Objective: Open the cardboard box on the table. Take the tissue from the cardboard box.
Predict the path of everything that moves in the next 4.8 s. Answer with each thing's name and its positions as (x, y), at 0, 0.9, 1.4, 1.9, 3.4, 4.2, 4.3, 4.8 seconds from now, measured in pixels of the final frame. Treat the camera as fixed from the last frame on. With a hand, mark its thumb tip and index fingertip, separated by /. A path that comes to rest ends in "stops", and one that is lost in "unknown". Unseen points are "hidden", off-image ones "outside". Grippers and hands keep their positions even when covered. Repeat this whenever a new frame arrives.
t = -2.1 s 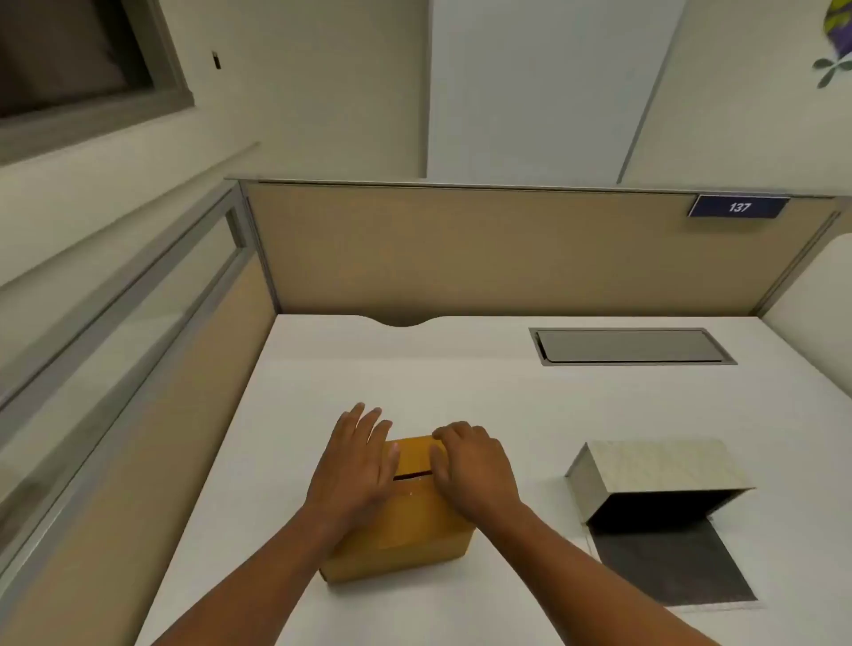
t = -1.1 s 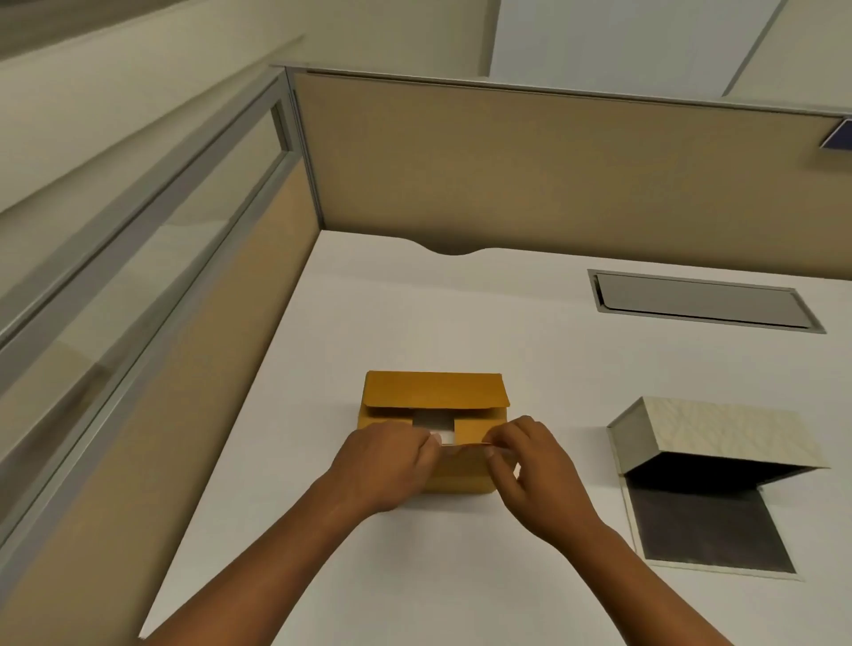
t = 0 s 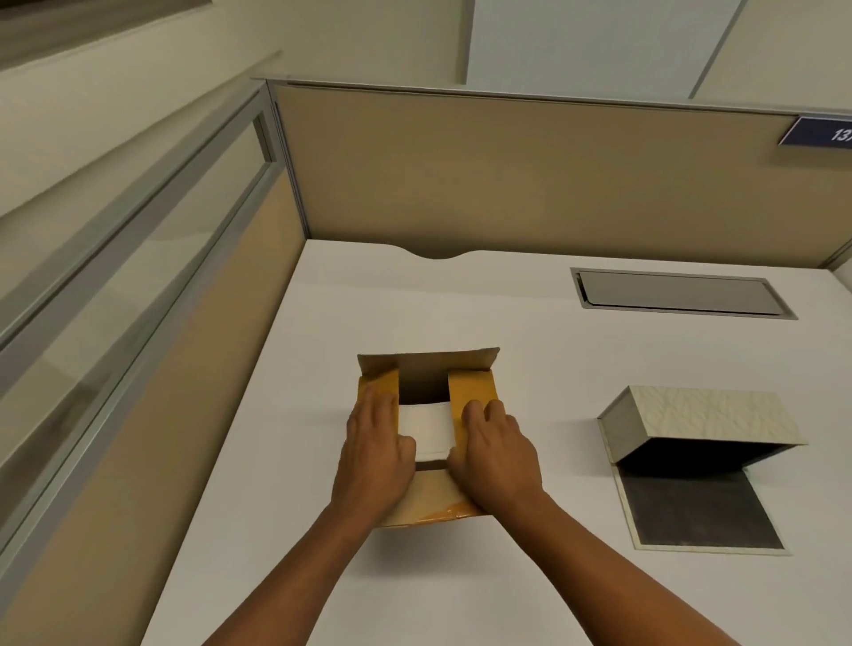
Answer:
stack of white tissues: (426, 430) (426, 430) (426, 430) (426, 430) (435, 436) (436, 447) (436, 447) (429, 411)
left hand: (403, 429)/(389, 389) (417, 429)/(433, 408) (428, 386)/(424, 346) (405, 403)/(398, 367) (461, 459)/(434, 431) (458, 464)/(440, 447) (457, 464)/(440, 446) (451, 431)/(448, 415)
right hand: (449, 440)/(466, 410) (540, 422)/(544, 406) (553, 430)/(558, 416) (551, 435)/(554, 420) (501, 459)/(513, 441) (519, 447)/(514, 457) (520, 444)/(515, 463) (514, 439)/(514, 469)

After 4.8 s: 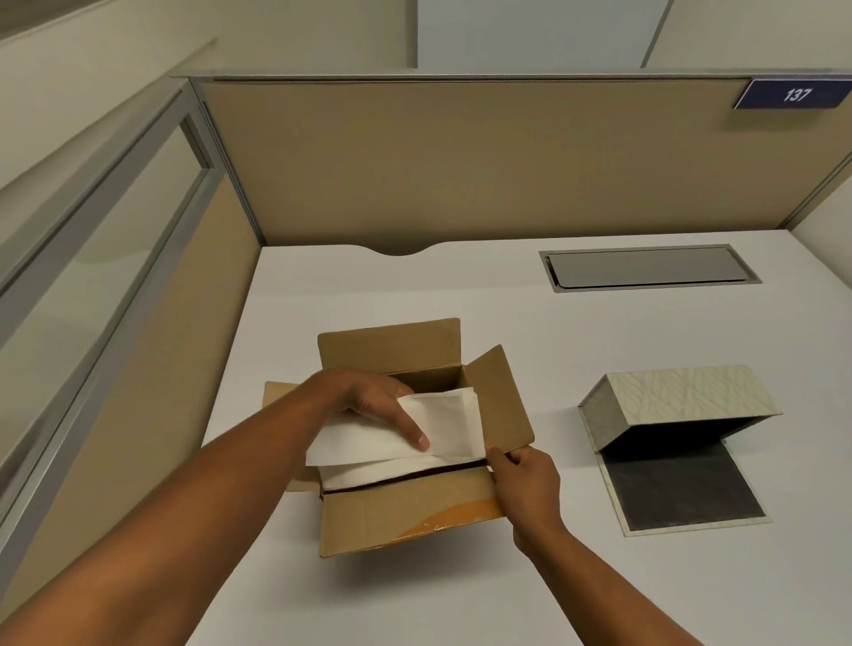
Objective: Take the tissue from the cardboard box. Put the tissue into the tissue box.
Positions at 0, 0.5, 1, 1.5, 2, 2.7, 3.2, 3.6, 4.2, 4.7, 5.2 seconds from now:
stack of white tissues: (398, 438) (396, 399) (488, 423) (658, 456) (797, 499) (729, 474) (729, 468) (754, 466) (731, 476) stops
left hand: (427, 449)/(424, 428) (422, 396)/(419, 371) (516, 425)/(512, 395) (674, 465)/(634, 414) (771, 516)/(724, 448) (732, 511)/(692, 443) (716, 503)/(689, 424) (728, 508)/(692, 431) (710, 516)/(676, 439) (687, 502)/(647, 444) (669, 453)/(625, 450)
right hand: (495, 446)/(497, 478) (491, 441)/(494, 449) (597, 404)/(586, 337) (695, 480)/(732, 377) (820, 521)/(822, 425) (761, 503)/(757, 452) (766, 498)/(758, 443) (756, 494)/(748, 438) (734, 506)/(722, 441) (763, 499)/(751, 444) (773, 457)/(749, 449)

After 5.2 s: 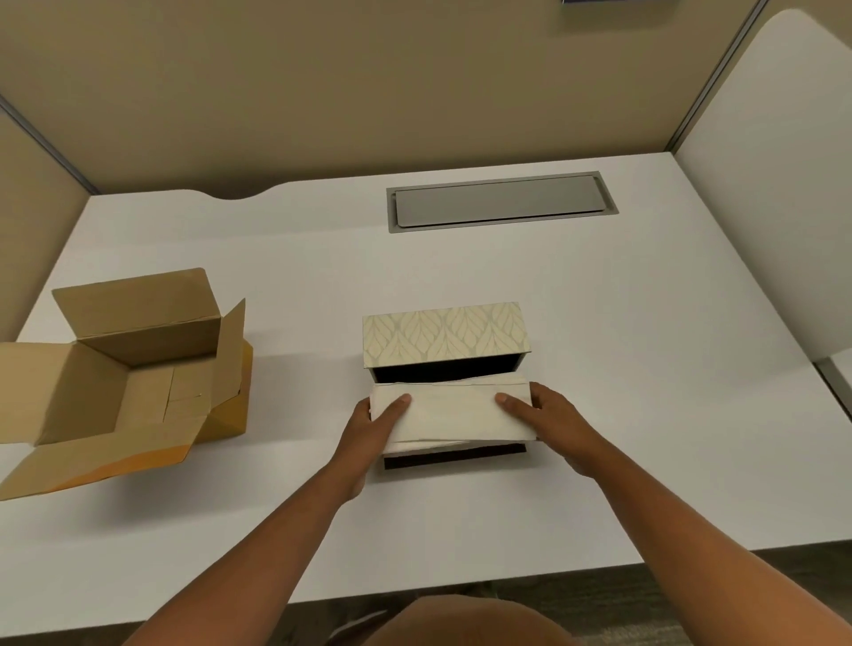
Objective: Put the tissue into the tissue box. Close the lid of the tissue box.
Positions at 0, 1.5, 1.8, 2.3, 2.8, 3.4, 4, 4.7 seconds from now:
stack of white tissues: (451, 414) (457, 414) (458, 411) (459, 419) (459, 433) (455, 436) (455, 441) (470, 448)
cream patterned tissue box: (446, 357) (446, 357) (445, 355) (451, 367) (453, 381) (455, 389) (455, 396) (462, 402)
left hand: (406, 395)/(391, 393) (398, 390)/(365, 363) (474, 453)/(473, 416) (463, 443)/(474, 413) (430, 469)/(393, 387) (416, 459)/(347, 403) (418, 446)/(401, 430) (439, 463)/(403, 375)
right hand: (499, 396)/(500, 388) (535, 341)/(529, 355) (514, 332)/(520, 348) (518, 361)/(522, 356) (523, 379)/(521, 372) (525, 393)/(526, 382) (525, 405)/(524, 389) (520, 452)/(526, 391)

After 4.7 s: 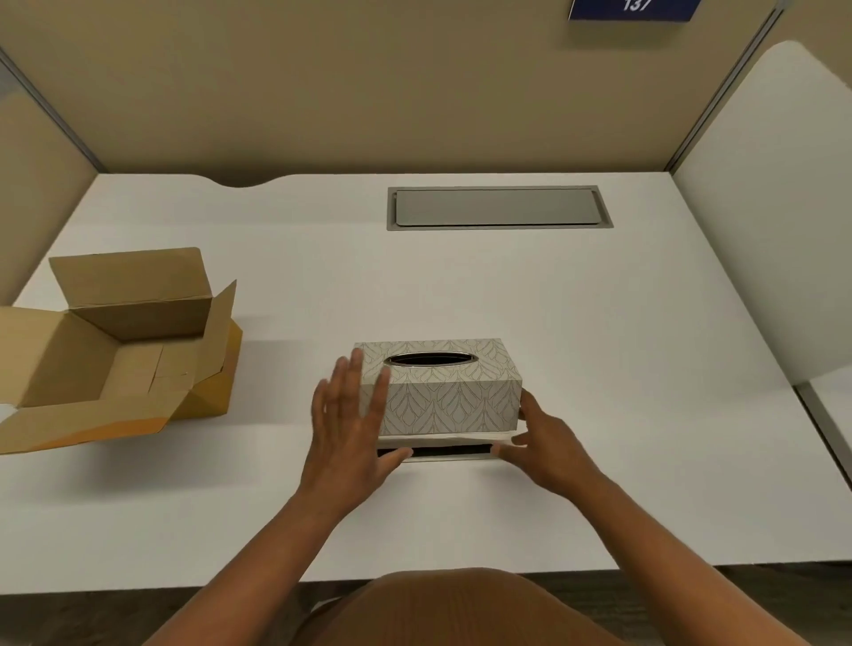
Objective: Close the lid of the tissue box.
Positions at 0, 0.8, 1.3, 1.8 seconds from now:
stack of white tissues: (443, 441) (437, 419) (433, 406) (430, 389)
cream patterned tissue box: (438, 394) (433, 398) (433, 413) (429, 397)
left hand: (413, 454)/(382, 363) (426, 451)/(437, 382) (368, 392)/(337, 374) (360, 382)/(364, 391)
right hand: (493, 449)/(504, 390) (490, 439)/(500, 425) (519, 411)/(504, 416) (495, 388)/(488, 403)

